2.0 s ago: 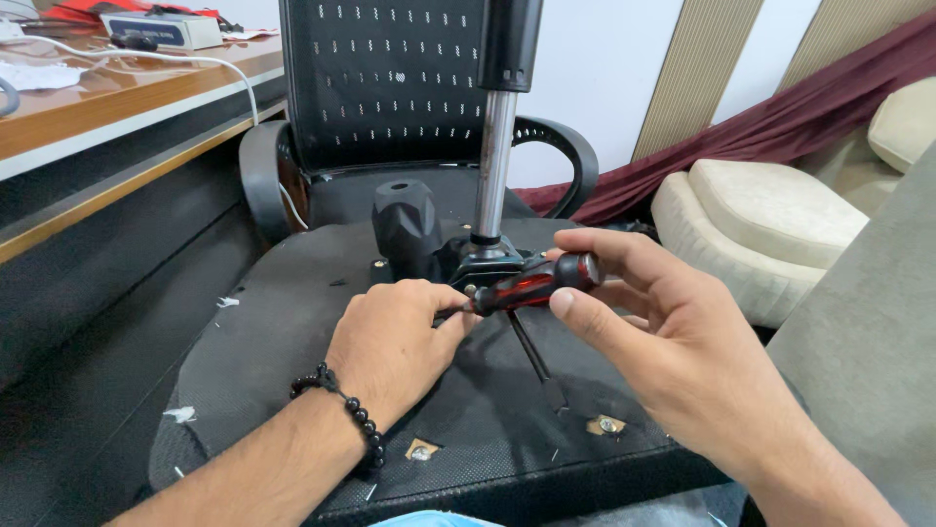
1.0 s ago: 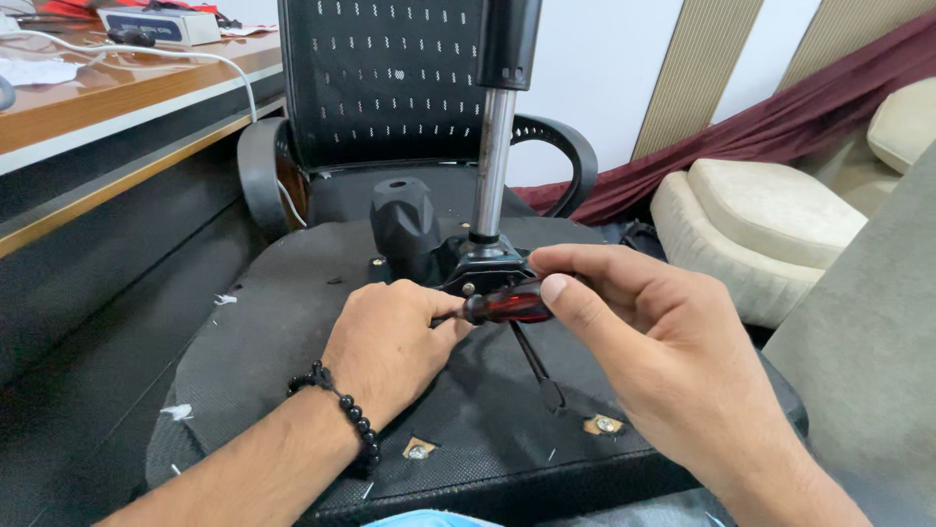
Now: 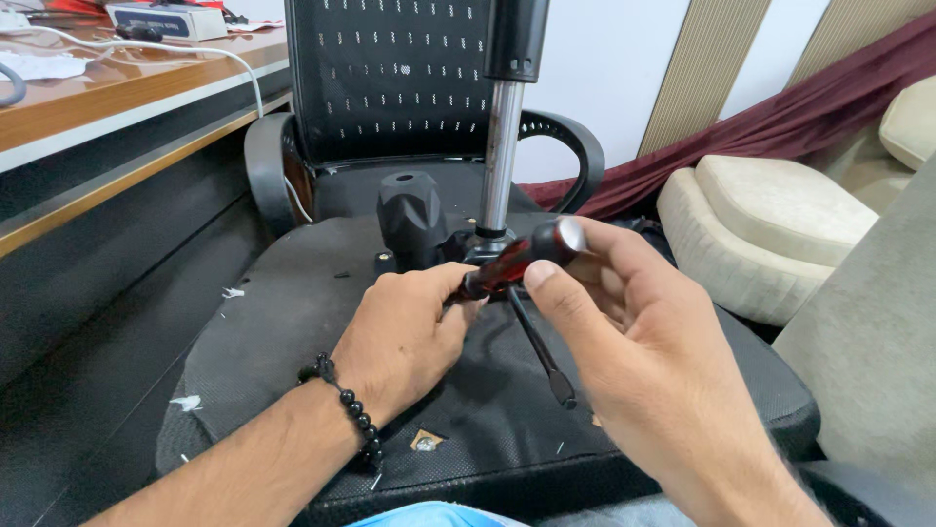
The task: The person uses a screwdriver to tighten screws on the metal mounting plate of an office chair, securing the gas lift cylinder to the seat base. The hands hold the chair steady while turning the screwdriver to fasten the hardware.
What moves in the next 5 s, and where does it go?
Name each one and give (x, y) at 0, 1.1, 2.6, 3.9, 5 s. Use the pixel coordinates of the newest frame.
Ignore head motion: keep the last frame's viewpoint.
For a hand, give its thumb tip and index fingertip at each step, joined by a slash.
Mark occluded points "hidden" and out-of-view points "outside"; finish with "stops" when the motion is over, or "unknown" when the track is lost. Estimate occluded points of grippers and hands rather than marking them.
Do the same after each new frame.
red and black screwdriver: (509, 265) (497, 289) (489, 297) (504, 294) (501, 301)
left hand: (474, 300)/(487, 288) (500, 322)/(517, 275) (499, 318)/(480, 266) (500, 327)/(508, 284) (510, 326)/(504, 288)
right hand: (541, 261)/(542, 238) (497, 318)/(481, 248) (513, 282)/(554, 316) (538, 278)/(570, 310) (503, 308)/(540, 319)

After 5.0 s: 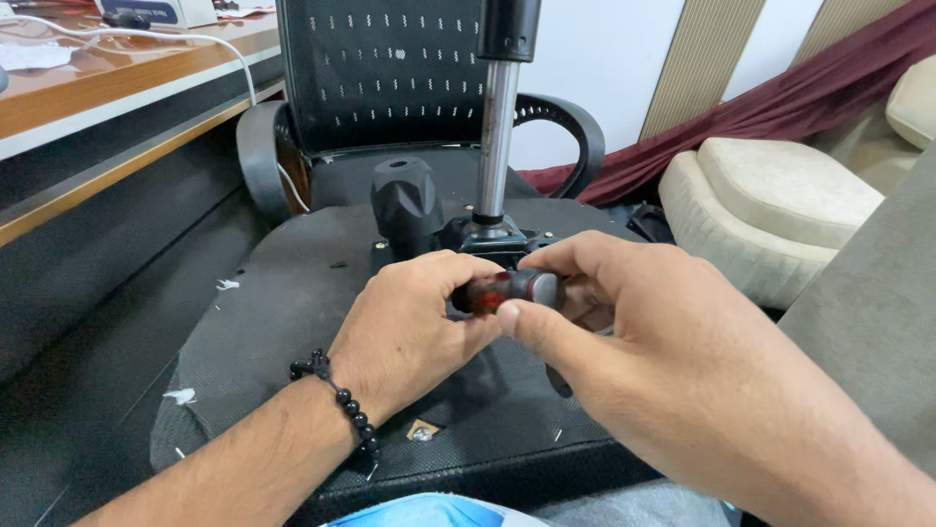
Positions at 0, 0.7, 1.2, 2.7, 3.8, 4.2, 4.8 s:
red and black screwdriver: (499, 291) (495, 301) (481, 304) (505, 284) (501, 285) (506, 288) (503, 298)
left hand: (509, 317)/(502, 278) (498, 328)/(503, 292) (491, 322)/(497, 296) (493, 306)/(468, 238) (484, 308)/(473, 302) (494, 309)/(485, 302) (506, 315)/(497, 282)
right hand: (499, 299)/(539, 310) (531, 278)/(583, 351) (510, 333)/(566, 345) (473, 285)/(520, 300) (479, 288)/(509, 273) (537, 261)/(578, 351) (534, 275)/(579, 343)

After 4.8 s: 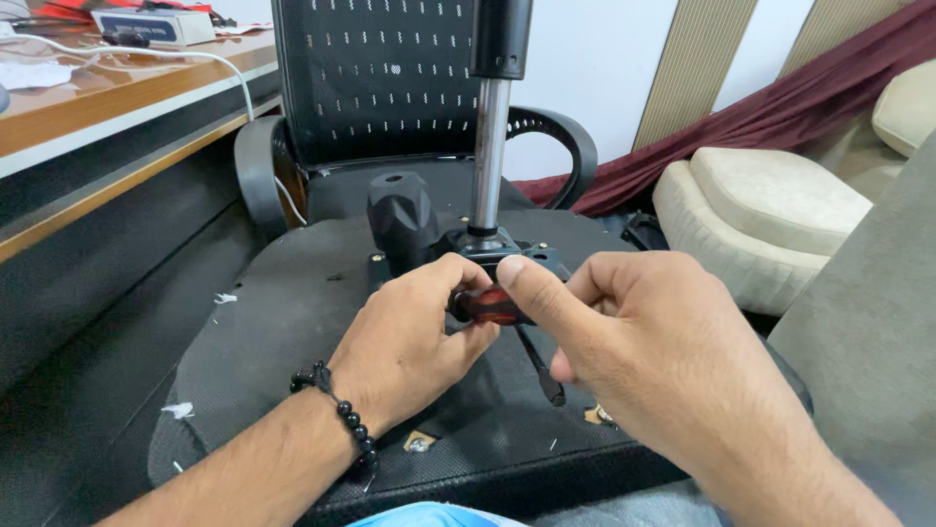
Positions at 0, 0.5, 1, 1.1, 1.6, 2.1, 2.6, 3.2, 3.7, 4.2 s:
red and black screwdriver: (494, 305) (502, 293) (498, 295) (486, 297) (481, 302) (481, 299) (481, 312) (501, 290) (472, 306) (511, 273)
left hand: (497, 322)/(489, 289) (492, 315)/(488, 304) (491, 323)/(484, 297) (493, 313)/(482, 287) (483, 316)/(478, 290) (479, 318)/(480, 293) (478, 335)/(487, 294) (479, 317)/(479, 291) (483, 321)/(476, 285) (496, 306)/(497, 276)
right hand: (523, 282)/(569, 349) (529, 294)/(569, 307) (478, 320)/(494, 287) (496, 321)/(534, 336) (462, 311)/(507, 311) (466, 319)/(497, 315) (455, 345)/(483, 327) (485, 305)/(536, 360) (459, 331)/(495, 323) (506, 282)/(542, 268)

